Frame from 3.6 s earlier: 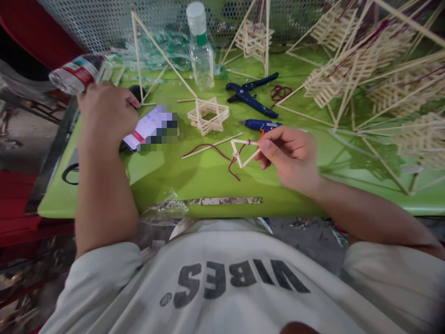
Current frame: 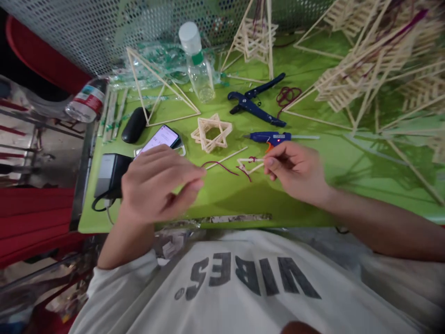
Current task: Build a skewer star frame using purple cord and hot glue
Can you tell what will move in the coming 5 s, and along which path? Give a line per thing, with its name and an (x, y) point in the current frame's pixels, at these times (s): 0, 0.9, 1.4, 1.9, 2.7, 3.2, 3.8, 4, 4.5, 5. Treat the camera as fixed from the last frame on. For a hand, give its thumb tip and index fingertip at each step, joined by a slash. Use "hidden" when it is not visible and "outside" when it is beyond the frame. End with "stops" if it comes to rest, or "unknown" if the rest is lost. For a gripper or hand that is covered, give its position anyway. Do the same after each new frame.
small skewer triangle with purple cord: (250, 165) (252, 181) (252, 185) (251, 185) (251, 180) (251, 178) (248, 173) (248, 172) (244, 170) (241, 169)
left hand: (197, 183)/(199, 182) (243, 179)/(235, 185) (240, 178)/(235, 189) (242, 178)/(238, 189) (242, 175)/(236, 185) (239, 173)/(235, 182) (238, 172)/(235, 177) (237, 172)/(235, 174) (232, 170)/(234, 171) (232, 173)/(234, 173)
right hand: (261, 158)/(266, 164) (253, 171)/(262, 175) (260, 165)/(254, 164) (246, 186)/(248, 189) (247, 195)/(252, 192) unknown

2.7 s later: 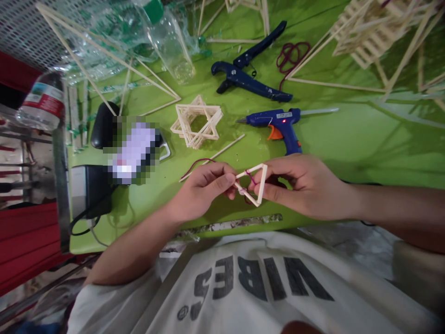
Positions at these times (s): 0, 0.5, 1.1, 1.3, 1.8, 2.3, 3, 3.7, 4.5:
small skewer triangle with purple cord: (253, 184) (252, 179) (247, 173) (248, 173) (242, 170) (238, 171) (241, 170) (240, 173) (246, 175)
left hand: (240, 178)/(234, 189) (236, 175)/(232, 187) (234, 174)/(232, 180) (233, 174)/(231, 176) (226, 171)/(229, 173) (227, 176)/(229, 176) (227, 177)/(230, 177) (228, 178)/(233, 180) (231, 179)/(233, 181)

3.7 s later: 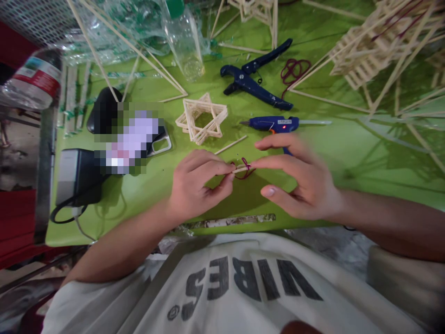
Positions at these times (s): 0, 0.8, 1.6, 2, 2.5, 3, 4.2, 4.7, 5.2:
small skewer triangle with purple cord: (243, 169) (248, 171) (250, 173) (250, 174) (254, 179) (255, 180) (248, 169) (249, 168) (236, 155)
left hand: (230, 174)/(236, 175) (233, 175)/(236, 176) (237, 178)/(237, 181) (237, 180)/(237, 181) (238, 184)/(241, 187) (237, 184)/(241, 187) (232, 175)/(235, 176) (230, 173)/(233, 172) (218, 153)/(218, 157)
right hand: (261, 191)/(252, 169) (273, 170)/(282, 177) (271, 167)/(271, 165) (284, 160)/(279, 157) (258, 177)/(249, 163) (260, 167)/(258, 171) (257, 182)/(257, 184) (254, 180)/(255, 182) (269, 164)/(270, 169)

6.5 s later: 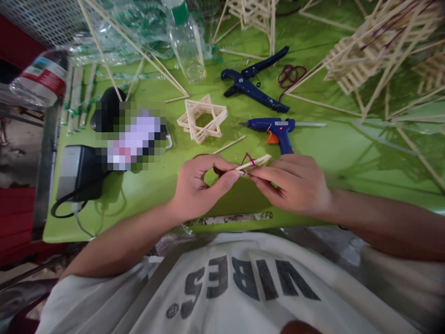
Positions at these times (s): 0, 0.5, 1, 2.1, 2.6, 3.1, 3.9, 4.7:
small skewer triangle with purple cord: (252, 165) (243, 155) (230, 141) (246, 156) (242, 157) (253, 180) (251, 177) (249, 174)
left hand: (238, 173)/(237, 173) (228, 155)/(224, 161) (218, 142)/(211, 152) (229, 159)/(224, 162) (225, 156)/(221, 159) (238, 175)/(237, 178) (236, 177)/(237, 178) (235, 175)/(233, 176)
right hand: (253, 178)/(248, 178) (257, 181)/(254, 188) (247, 180)/(260, 182) (257, 169)/(266, 180) (260, 165)/(258, 164) (267, 165)/(262, 171) (266, 179)/(259, 174) (264, 192)/(256, 184)

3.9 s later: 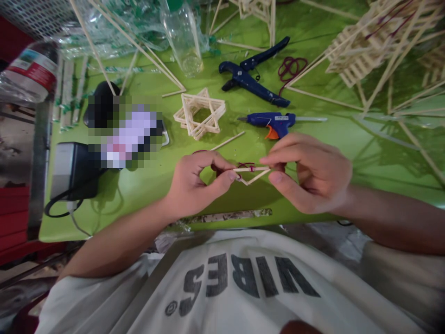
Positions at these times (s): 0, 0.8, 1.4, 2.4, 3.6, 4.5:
small skewer triangle with purple cord: (250, 173) (248, 171) (248, 168) (254, 173) (249, 187) (258, 161)
left hand: (235, 174)/(235, 175) (233, 172)/(232, 172) (233, 168)/(230, 171) (239, 191)/(239, 161) (237, 175)/(246, 168) (226, 161)/(226, 150)
right hand: (265, 175)/(258, 170) (264, 189)/(255, 180) (291, 156)/(288, 170) (268, 162)/(269, 163) (260, 173)/(259, 177) (259, 157)/(263, 155)

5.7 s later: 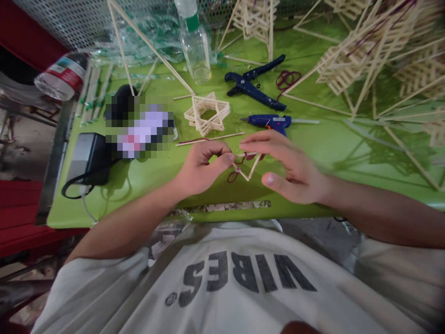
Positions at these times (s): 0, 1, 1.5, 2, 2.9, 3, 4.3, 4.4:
left hand: (240, 155)/(229, 169) (232, 154)/(226, 167) (233, 154)/(224, 167) (236, 154)/(227, 168) (245, 165)/(231, 176) (246, 166)/(231, 175) (241, 163)/(231, 174) (242, 163)/(231, 175)
right hand: (258, 181)/(240, 150) (258, 191)/(246, 144) (255, 190)/(247, 143) (265, 161)/(271, 158) (261, 162)/(264, 159) (259, 168)/(266, 162) (262, 163)/(258, 162) (261, 163)/(259, 163)

